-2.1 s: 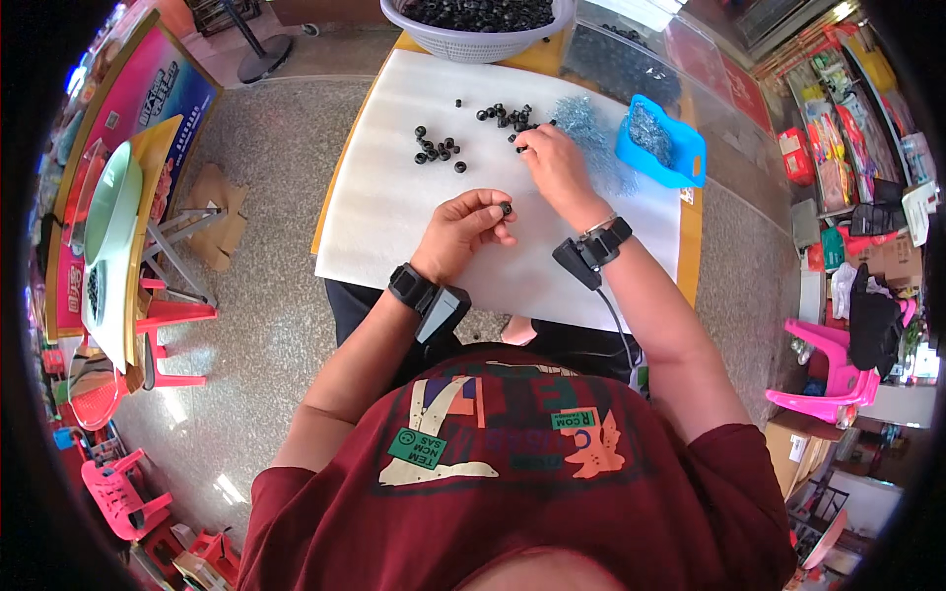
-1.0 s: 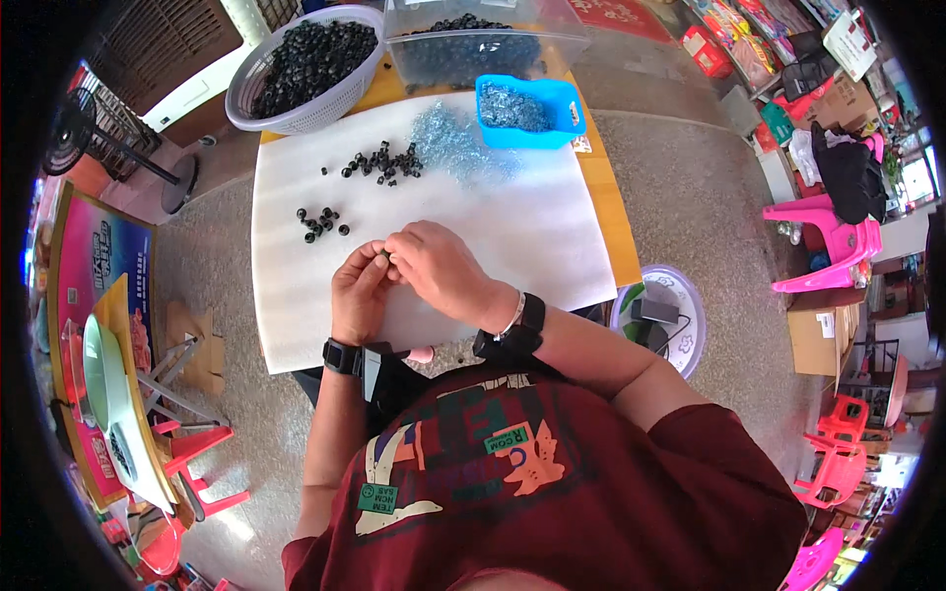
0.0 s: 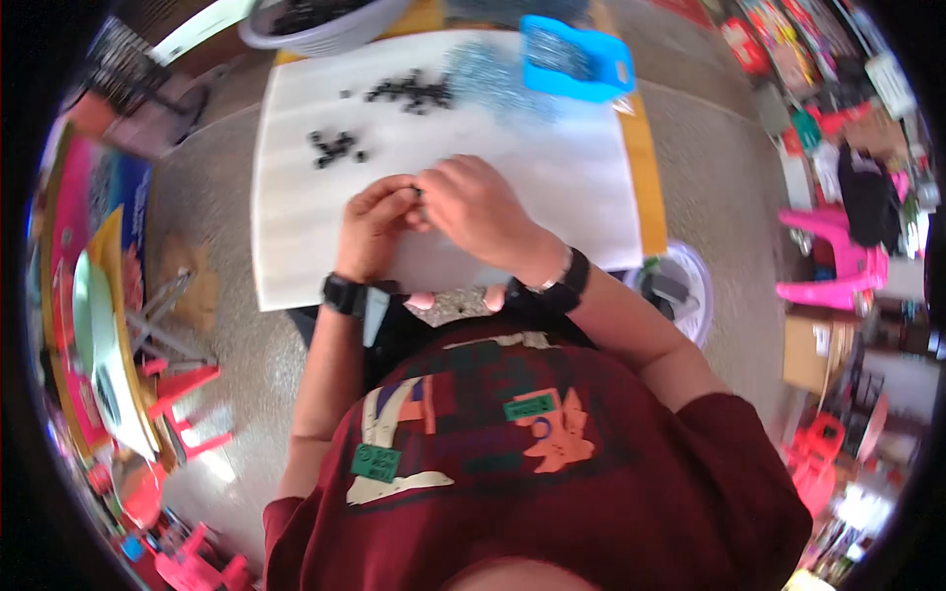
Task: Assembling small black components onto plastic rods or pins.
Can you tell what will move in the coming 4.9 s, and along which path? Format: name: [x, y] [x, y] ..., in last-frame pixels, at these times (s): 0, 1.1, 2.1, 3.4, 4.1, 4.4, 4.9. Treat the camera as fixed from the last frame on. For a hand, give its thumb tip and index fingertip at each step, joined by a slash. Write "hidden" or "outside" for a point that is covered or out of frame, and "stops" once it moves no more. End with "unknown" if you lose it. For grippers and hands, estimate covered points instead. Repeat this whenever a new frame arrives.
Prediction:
right hand: [427, 212]/[427, 190] [419, 204]/[423, 199] [437, 190]/[434, 181] [438, 193]/[434, 184] [435, 196]/[429, 181] [432, 197]/[425, 181] [437, 186]/[426, 176]

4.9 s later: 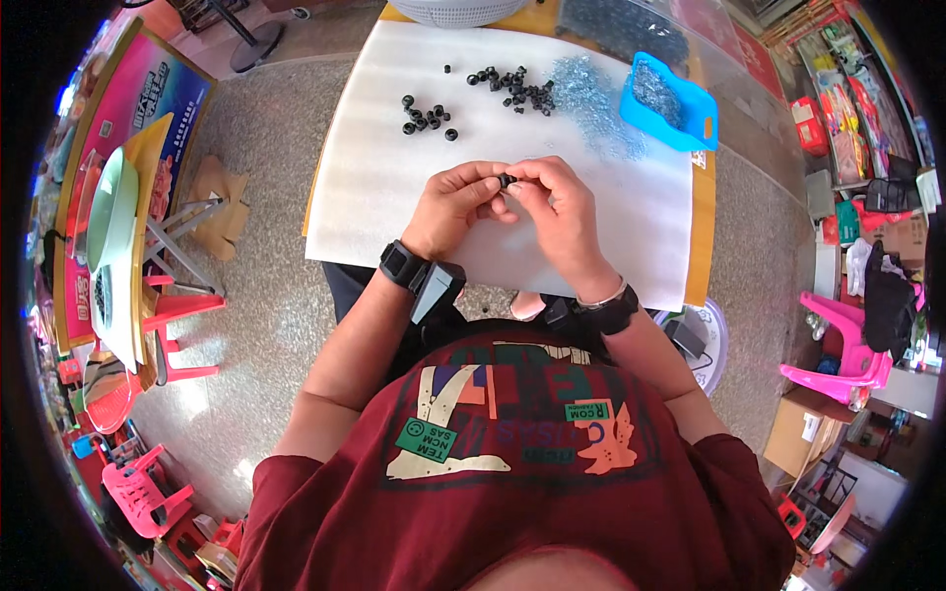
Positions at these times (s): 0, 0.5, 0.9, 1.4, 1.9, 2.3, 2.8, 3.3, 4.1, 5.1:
black round cap: [504, 180] [507, 180] [497, 175] [484, 169] [487, 170] [504, 170] hidden hidden hidden hidden
black round cap: [451, 134] [451, 134] [451, 134] [451, 134] [451, 134] [451, 134] [451, 134] [451, 134] [487, 165] [490, 170]
left hand: [494, 180]/[511, 171] [495, 181]/[508, 171] [497, 178]/[514, 174] [476, 162]/[498, 167] [478, 163]/[500, 164] [487, 174]/[505, 170] [488, 172]/[506, 168] [472, 163]/[487, 163] [479, 167]/[490, 155] [484, 173]/[496, 163]
right hand: [523, 186]/[516, 174] [522, 185]/[518, 173] [514, 193]/[514, 177] [520, 189]/[517, 178] [516, 189]/[516, 175] [519, 174]/[522, 157] [628, 37]/[629, 25] [465, 136]/[465, 126] [587, 152]/[586, 144] [507, 168]/[498, 159]

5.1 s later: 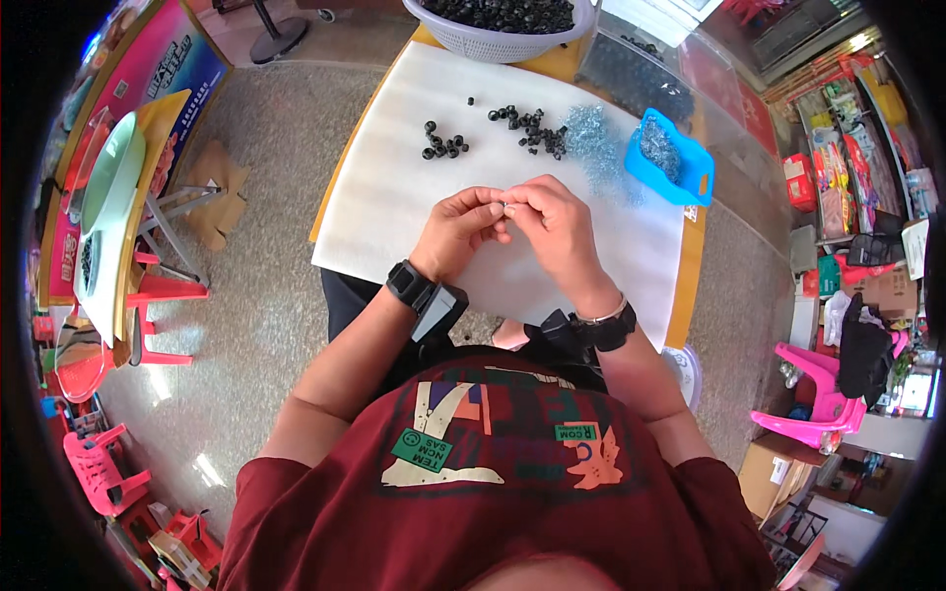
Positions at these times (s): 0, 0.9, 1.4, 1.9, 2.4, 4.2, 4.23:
small black plug: hidden hidden hidden [533, 150] [513, 200] hidden hidden
right hand: [518, 205]/[511, 196] [522, 218]/[526, 217] [518, 216]/[528, 217] [540, 151]/[539, 149] [526, 202]/[521, 196] [527, 219]/[526, 212] [527, 220]/[526, 213]

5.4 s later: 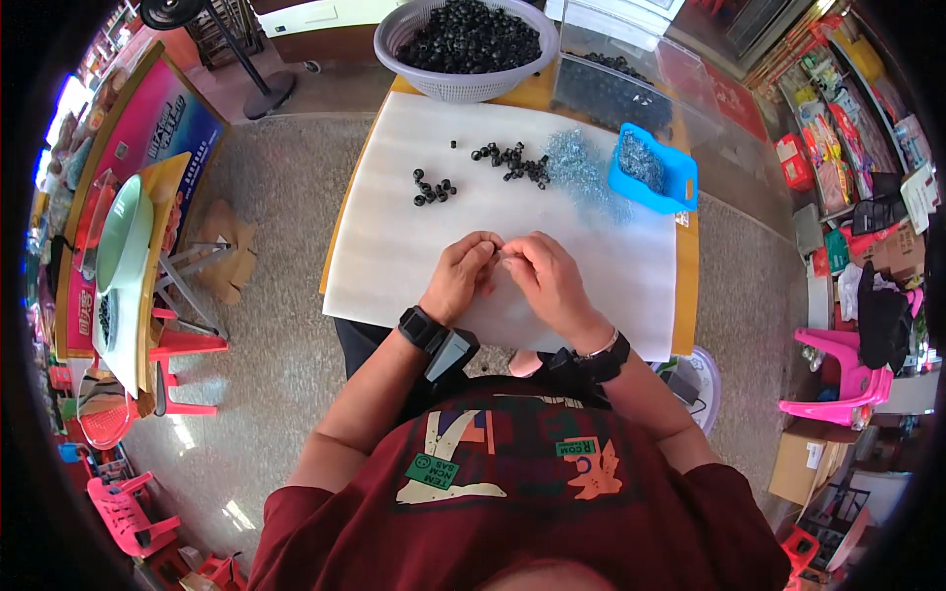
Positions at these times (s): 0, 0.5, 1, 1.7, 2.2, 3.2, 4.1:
black round cap: hidden hidden hidden hidden hidden [505, 190] [495, 242]
left hand: [488, 245]/[504, 249] [498, 251]/[511, 243] [496, 251]/[511, 243] [498, 251]/[512, 240] [499, 250]/[514, 241] [486, 239]/[501, 229] [492, 244]/[496, 236]
right hand: [512, 262]/[515, 252] [514, 258]/[513, 246] [512, 262]/[509, 248] [609, 116]/[613, 102] [519, 166]/[515, 164] [514, 197]/[510, 190] [582, 235]/[581, 232]

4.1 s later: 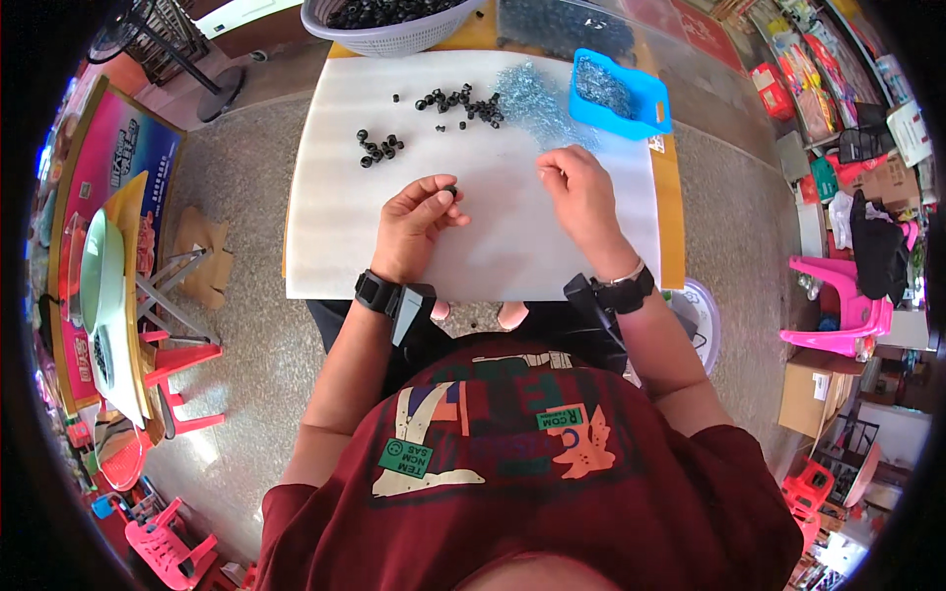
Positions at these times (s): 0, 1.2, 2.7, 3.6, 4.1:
left hand: [447, 193]/[452, 184] [438, 189]/[452, 179] [443, 189]/[453, 178] [447, 197]/[463, 187] [450, 193]/[472, 192]
right hand: [546, 170]/[544, 166] [463, 190]/[458, 186] [459, 185]/[454, 179] [467, 198]/[467, 189] [462, 208]/[470, 197]

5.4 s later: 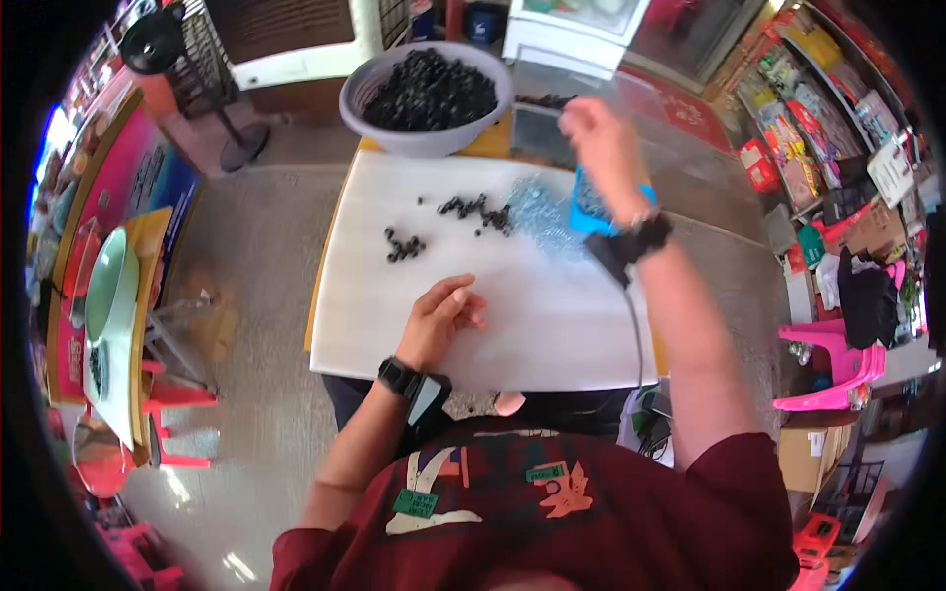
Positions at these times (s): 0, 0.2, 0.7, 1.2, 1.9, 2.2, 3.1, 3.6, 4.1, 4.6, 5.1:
black round cap: hidden hidden [420, 241] [441, 236] [470, 264] [475, 292] stops
left hand: [464, 292]/[476, 281] [465, 291]/[479, 280] [467, 291]/[481, 280] [465, 290]/[478, 278] [451, 277]/[466, 269] [464, 290]/[476, 280] stops
right hand: [561, 139]/[569, 129] [554, 141]/[558, 129] [430, 236]/[426, 231] [455, 231]/[450, 230] [479, 266]/[471, 261] [488, 297]/[482, 281] [564, 276]/[562, 272] [552, 273]/[551, 268] [485, 287]/[485, 282] [498, 269]/[495, 262] [453, 255]/[445, 250]

